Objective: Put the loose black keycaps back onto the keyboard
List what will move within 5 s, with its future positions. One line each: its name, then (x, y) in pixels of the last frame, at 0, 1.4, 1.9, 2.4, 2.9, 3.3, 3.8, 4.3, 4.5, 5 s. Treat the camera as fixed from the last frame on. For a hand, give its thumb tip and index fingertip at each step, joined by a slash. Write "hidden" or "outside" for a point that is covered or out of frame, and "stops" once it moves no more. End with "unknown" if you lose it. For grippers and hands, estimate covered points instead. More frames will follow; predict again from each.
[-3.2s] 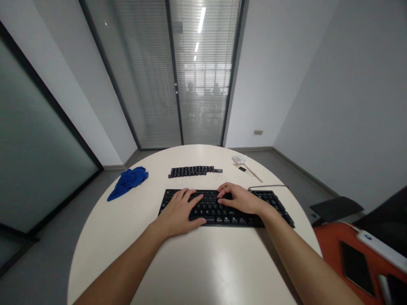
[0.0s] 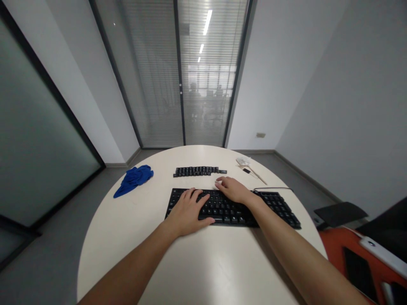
black keycap: (209, 174) (217, 187) (222, 198) (221, 199) (220, 198) (220, 201) stops
right hand: (217, 184)/(217, 182) (217, 187)/(217, 189) (222, 200)/(222, 200) (222, 202)/(222, 201) (221, 199)/(218, 197) (219, 199)/(218, 190) stops

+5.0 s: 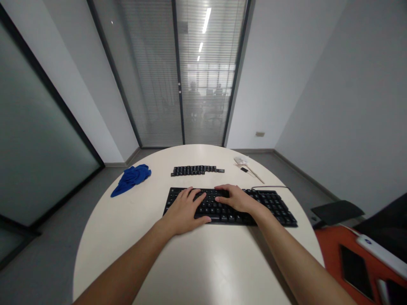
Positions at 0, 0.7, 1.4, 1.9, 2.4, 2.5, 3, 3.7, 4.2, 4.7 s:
black keycap: (203, 173) (203, 173) (207, 176) (216, 186) (214, 197) stops
right hand: (216, 199)/(214, 189) (213, 185)/(216, 190) (207, 179)/(206, 176) (215, 187)/(215, 186) (214, 199)/(213, 199) (214, 200)/(213, 200) (214, 199)/(212, 198) (214, 200)/(210, 197) (215, 198)/(213, 201) (213, 199)/(214, 189)

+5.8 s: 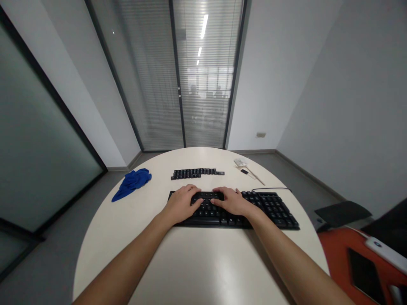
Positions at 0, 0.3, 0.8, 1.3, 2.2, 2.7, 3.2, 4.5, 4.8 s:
black keycap: (199, 176) (199, 176) (200, 175) (204, 179) (207, 201) stops
left hand: (201, 199)/(201, 192) (197, 181)/(198, 179) (199, 176)/(202, 176) (202, 181)/(206, 179) (206, 203)/(211, 200) (206, 204)/(207, 195) (205, 204)/(208, 195) (207, 229)/(210, 209) (205, 226)/(209, 206)
right hand: (211, 200)/(213, 191) (212, 202)/(213, 192) (212, 202)/(212, 193) (213, 200)/(211, 192) (216, 195)/(212, 194) (211, 202)/(206, 201) (211, 203)/(207, 205) (212, 207)/(211, 210) (212, 205)/(210, 208)

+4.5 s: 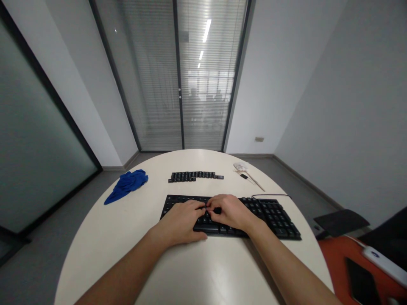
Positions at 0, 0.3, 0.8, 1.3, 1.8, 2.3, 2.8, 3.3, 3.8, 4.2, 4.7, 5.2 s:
black keycap: (194, 180) (194, 180) (194, 180) (194, 180) (194, 179) (200, 183) (205, 199) (203, 206) (203, 205) (203, 205) (203, 206) (201, 208)
left hand: (205, 237)/(208, 215) (203, 234)/(208, 212) (202, 227)/(207, 205) (203, 230)/(204, 203) (196, 225)/(200, 203) stops
right hand: (211, 213)/(209, 216) (211, 211)/(209, 214) (211, 210)/(207, 210) (208, 200)/(207, 203) (196, 182)/(196, 176) (200, 184)/(200, 184) (204, 200)/(203, 200) (205, 208)/(203, 206) (204, 207)/(202, 206) (204, 206)/(203, 206) (204, 206)/(203, 208) (204, 209)/(201, 209)

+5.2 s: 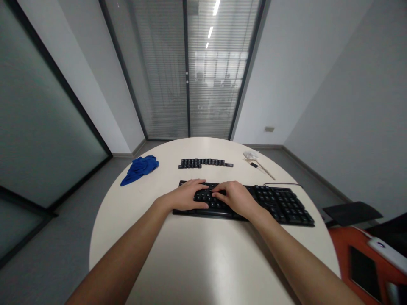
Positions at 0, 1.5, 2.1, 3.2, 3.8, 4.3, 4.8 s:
black keyboard: (239, 202) (242, 203) (249, 207) stops
black keycap: (200, 166) (200, 166) (201, 167) (216, 193) stops
right hand: (214, 194)/(211, 194) (216, 204)/(215, 197) (222, 225)/(220, 198) (225, 222)/(221, 196) (224, 222)/(220, 197) (220, 206)/(221, 197) (217, 195)/(222, 196)

